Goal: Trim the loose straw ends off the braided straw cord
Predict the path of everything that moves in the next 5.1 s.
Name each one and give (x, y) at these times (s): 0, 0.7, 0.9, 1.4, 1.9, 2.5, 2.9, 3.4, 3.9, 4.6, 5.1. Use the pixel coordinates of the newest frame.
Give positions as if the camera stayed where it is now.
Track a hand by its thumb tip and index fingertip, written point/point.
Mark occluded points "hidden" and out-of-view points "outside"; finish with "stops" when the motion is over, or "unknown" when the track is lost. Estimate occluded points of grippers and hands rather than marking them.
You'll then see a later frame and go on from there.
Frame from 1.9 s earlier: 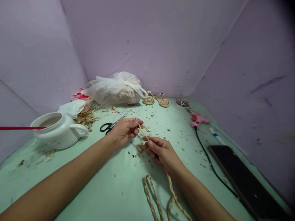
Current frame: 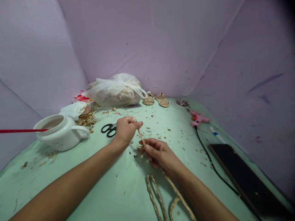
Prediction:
black-handled scissors: (111, 129) (115, 125) (116, 124) (131, 125) (139, 126) (148, 138) (146, 136) (140, 124) (126, 119) (114, 126) (114, 126)
braided straw cord: (147, 148) (160, 153) (161, 151) (162, 150) (163, 148) (167, 151) (167, 151) (166, 149) (166, 154) (161, 150) (153, 149)
left hand: (142, 123)/(136, 127) (113, 128)/(113, 127) (112, 130)/(114, 127) (130, 130)/(131, 122) (143, 121)/(144, 126) (142, 145)/(148, 135) (139, 142)/(144, 132) (136, 133)/(142, 128) (125, 127)/(124, 127) (143, 128)/(141, 131) (139, 126)/(137, 131)
right hand: (143, 145)/(142, 146) (151, 138)/(151, 139) (153, 137)/(152, 137) (154, 135)/(154, 136) (156, 134)/(155, 135) (159, 137)/(158, 132) (158, 136)/(158, 132) (159, 136)/(159, 132) (160, 143)/(155, 136) (153, 137)/(152, 140) (151, 139)/(145, 149)

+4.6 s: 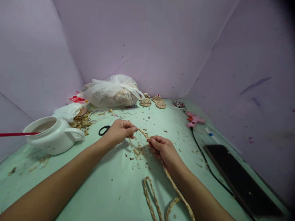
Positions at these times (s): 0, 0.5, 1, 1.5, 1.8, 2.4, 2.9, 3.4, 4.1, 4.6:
braided straw cord: (157, 152) (149, 151) (153, 157) (145, 161) (138, 157) (141, 162) (143, 156) (138, 159) (138, 136) (138, 135)
left hand: (138, 130)/(137, 133) (135, 128)/(132, 133) (135, 123)/(131, 130) (142, 134)/(139, 134) (149, 145)/(147, 145) (152, 151)/(144, 157) (153, 148)/(150, 154) (151, 151)/(146, 155) (133, 135)/(135, 139) (133, 136)/(135, 140)
right hand: (149, 139)/(148, 142) (147, 141)/(140, 151) (143, 143)/(141, 145) (137, 151)/(137, 155) (145, 149)/(142, 143) (151, 139)/(151, 135) (158, 133)/(160, 131) (160, 133)/(162, 131) (161, 130)/(163, 130) (158, 96)/(159, 98)

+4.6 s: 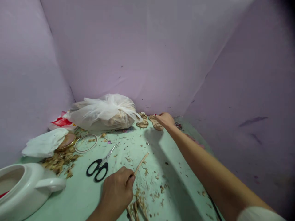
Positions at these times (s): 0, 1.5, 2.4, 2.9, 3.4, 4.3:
braided straw cord: (136, 171) (128, 183) stops
small straw sandal with red bead: (156, 123) (164, 142) (161, 127) (158, 124) stops
left hand: (131, 176)/(133, 180) (162, 144)/(162, 143) (143, 158)/(148, 155) (105, 161)/(104, 163) (107, 160)/(106, 161) (104, 174)/(107, 169)
right hand: (157, 119)/(158, 121) (164, 145)/(163, 144) (165, 131)/(164, 131) (174, 117)/(170, 115) (154, 213)/(157, 207) outside/(156, 215)

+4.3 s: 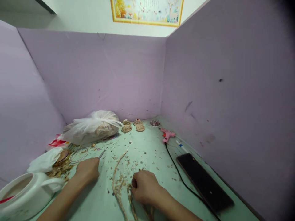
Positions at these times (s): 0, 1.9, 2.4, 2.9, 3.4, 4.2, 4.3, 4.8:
braided straw cord: (114, 177) (114, 177) (117, 180) (117, 175) (117, 175) (131, 184) (135, 178) (122, 180)
left hand: (93, 171)/(96, 168) (95, 164)/(96, 162) (115, 159)/(117, 163) (117, 133)/(120, 128) (111, 135)/(112, 132) (132, 166)/(134, 174) (131, 168)/(133, 171) (119, 157)/(117, 162)
right hand: (135, 190)/(134, 189) (136, 182)/(136, 185) (131, 181)/(132, 183) unknown

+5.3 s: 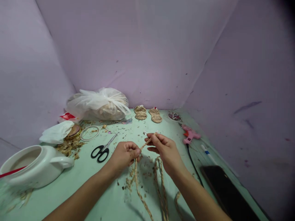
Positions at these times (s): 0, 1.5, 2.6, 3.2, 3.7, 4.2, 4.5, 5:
braided straw cord: (136, 163) (145, 164) (144, 159) (154, 164) (143, 157) (140, 152) (140, 153) (134, 160)
left hand: (143, 150)/(140, 154) (136, 142)/(135, 148) (147, 153)/(147, 158) (157, 159)/(154, 170) (149, 147)/(148, 160) (145, 147)/(141, 158) (146, 149)/(142, 157) (144, 146)/(142, 152)
right hand: (152, 135)/(148, 136) (142, 146)/(144, 147) (159, 130)/(158, 135) (161, 122)/(164, 125) (154, 130)/(153, 132) (144, 139)/(143, 139) (147, 136)/(146, 138) (143, 139)/(143, 140)

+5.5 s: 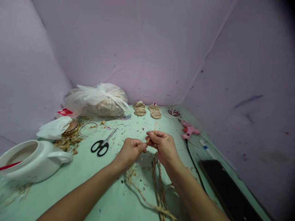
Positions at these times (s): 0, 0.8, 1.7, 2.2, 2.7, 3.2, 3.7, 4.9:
black-handled scissors: (104, 143) (104, 143) (104, 143) (104, 143) (113, 138) (124, 132) (139, 138) (138, 141)
braided straw cord: (136, 157) (135, 162) (135, 161) (142, 157) (147, 159) stops
left hand: (148, 143)/(145, 151) (148, 146)/(146, 153) (144, 145)/(142, 148) (138, 142)/(136, 146) unknown
right hand: (148, 131)/(148, 135) (150, 130)/(150, 135) (148, 135)/(147, 135) (146, 138)/(147, 133) (148, 138)/(147, 129) (148, 135)/(150, 129) (147, 136)/(150, 128) (147, 139)/(149, 125)

